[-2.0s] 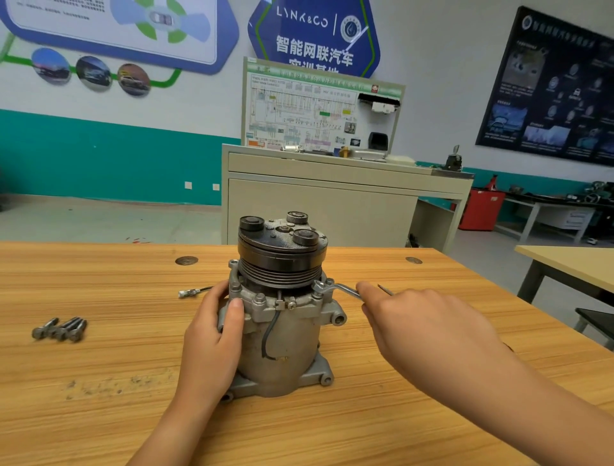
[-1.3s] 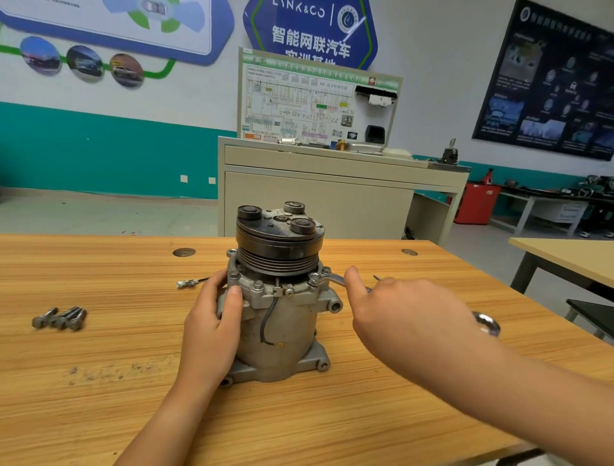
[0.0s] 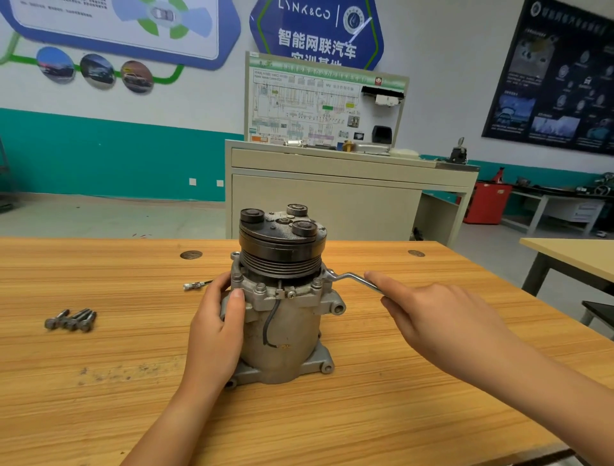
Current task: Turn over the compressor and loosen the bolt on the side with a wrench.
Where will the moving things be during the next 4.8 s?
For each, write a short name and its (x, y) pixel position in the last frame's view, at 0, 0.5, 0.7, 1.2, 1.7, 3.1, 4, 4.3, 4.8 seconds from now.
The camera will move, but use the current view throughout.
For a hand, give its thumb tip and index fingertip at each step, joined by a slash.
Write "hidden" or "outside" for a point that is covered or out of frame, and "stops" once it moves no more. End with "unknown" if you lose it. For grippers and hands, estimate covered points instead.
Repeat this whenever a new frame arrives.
silver offset ring wrench: (370, 285) (371, 301) (348, 279) (337, 263) (371, 297) (345, 220) (338, 285) stops
left hand: (238, 288)/(238, 265) (235, 289)/(239, 266) (235, 290)/(239, 265) (236, 289)/(238, 268) (239, 287)/(233, 271) (236, 286)/(226, 262) (230, 288)/(223, 265) stops
right hand: (375, 290)/(353, 254) (385, 314)/(337, 258) (364, 289)/(333, 253) (353, 269)/(348, 265) (368, 305)/(350, 265) (351, 234)/(341, 216) (375, 308)/(343, 248) (377, 302)/(345, 254) (385, 307)/(349, 264)

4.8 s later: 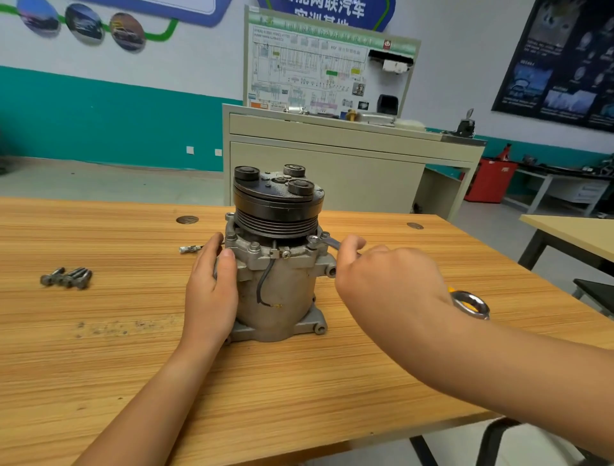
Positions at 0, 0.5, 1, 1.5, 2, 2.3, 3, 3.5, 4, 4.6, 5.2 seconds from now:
silver offset ring wrench: (335, 244) (349, 239) (349, 215) (356, 252) (342, 236) (340, 235) (342, 236) (346, 227) (375, 197) (342, 235) (346, 232)
left hand: (223, 248)/(216, 227) (225, 247)/(218, 224) (227, 246)/(230, 229) (226, 249)/(234, 237) (246, 260)/(232, 237) (246, 258)/(234, 233) (248, 263)/(238, 234) (250, 261)/(236, 237) (247, 256)/(228, 236) (247, 260)/(230, 234) (248, 265)/(232, 234)
right hand: (380, 268)/(346, 225) (385, 253)/(349, 219) (345, 225)/(340, 212) (366, 264)/(346, 215) (370, 245)/(347, 199) (371, 247)/(349, 202) (371, 250)/(342, 204) (371, 227)/(355, 218) (377, 215)/(369, 188) (382, 248)/(338, 198) (381, 235)/(335, 201)

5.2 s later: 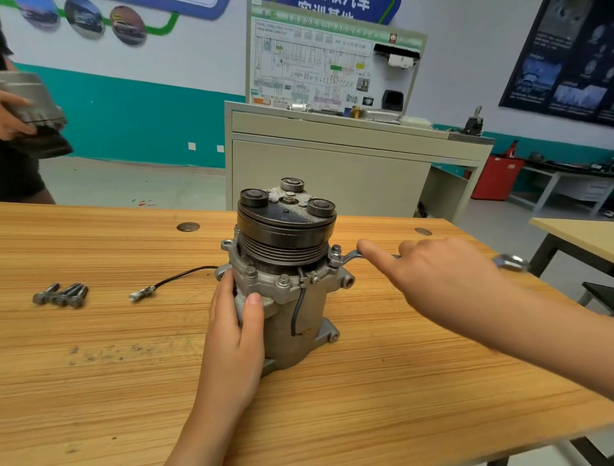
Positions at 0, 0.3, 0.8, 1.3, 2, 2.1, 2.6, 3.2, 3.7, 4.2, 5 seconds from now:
silver offset ring wrench: (357, 254) (357, 246) (411, 191) (362, 262) (353, 243) (345, 242) (383, 257) (354, 259) (357, 247) (380, 243) (352, 259)
left hand: (251, 293)/(235, 253) (251, 280)/(233, 255) (250, 288)/(230, 255) (248, 292)/(233, 256) (248, 293)/(231, 256) (248, 293)/(231, 254) (250, 294)/(227, 256) (251, 281)/(229, 257) (248, 291)/(231, 255) (251, 284)/(229, 255) (253, 283)/(232, 255)
right hand: (396, 257)/(345, 221) (391, 245)/(367, 234) (389, 201)/(390, 174) (387, 269)/(357, 227) (381, 234)/(349, 224) (369, 236)/(345, 231) (384, 269)/(368, 240) (381, 271)/(346, 227) (403, 248)/(366, 227) (388, 263)/(375, 223) (403, 274)/(341, 224)

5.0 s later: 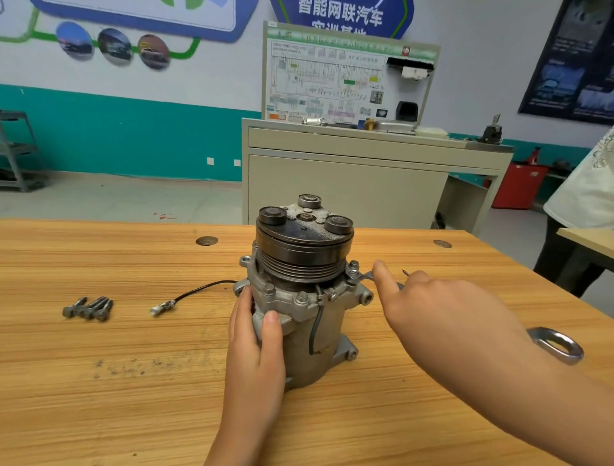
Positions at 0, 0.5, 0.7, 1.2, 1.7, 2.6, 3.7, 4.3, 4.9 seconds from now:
silver offset ring wrench: (370, 276) (371, 258) (374, 256) (387, 281) (373, 276) (400, 273) (362, 251) (374, 279) (379, 275)
right hand: (424, 292)/(358, 239) (406, 258)/(382, 247) (377, 256)/(371, 249) (387, 291)/(372, 251) (379, 291)/(374, 258) (409, 286)/(389, 240) (373, 253)/(363, 247) (428, 307)/(375, 238) (432, 289)/(373, 238)

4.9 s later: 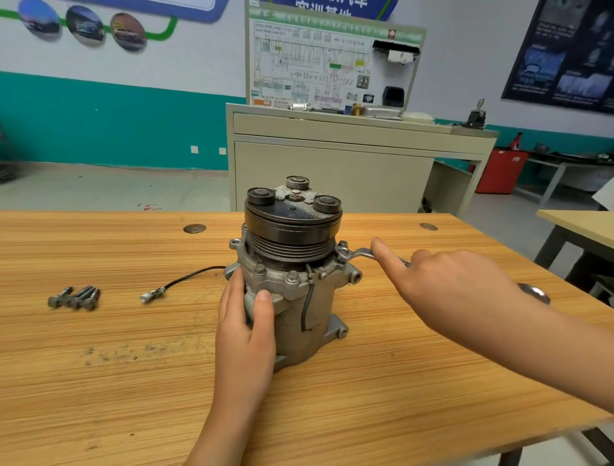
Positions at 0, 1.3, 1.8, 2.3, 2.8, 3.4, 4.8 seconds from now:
silver offset ring wrench: (368, 254) (377, 257) (364, 256) (372, 253) (360, 233) (378, 258) (369, 239)
right hand: (419, 266)/(362, 218) (394, 268)/(363, 219) (403, 274)/(369, 219) (404, 272)/(366, 214) (373, 222)/(357, 214) (402, 267)/(372, 214) (394, 237)/(357, 218)

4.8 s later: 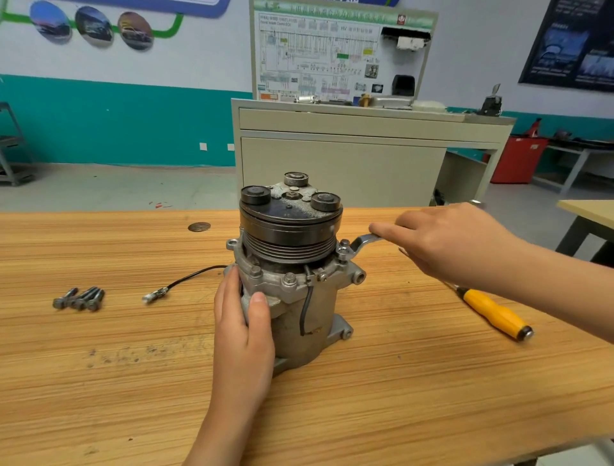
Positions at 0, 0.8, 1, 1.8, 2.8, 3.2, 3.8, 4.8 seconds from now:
silver offset ring wrench: (372, 237) (388, 265) (377, 261) (382, 273) (369, 251) (356, 228) (387, 259) (366, 241)
right hand: (399, 235)/(360, 215) (399, 286)/(375, 232) (416, 282)/(373, 220) (424, 297)/(382, 252) (400, 257)/(354, 217) (372, 221)/(359, 219) (404, 275)/(374, 219) (386, 239)/(371, 235)

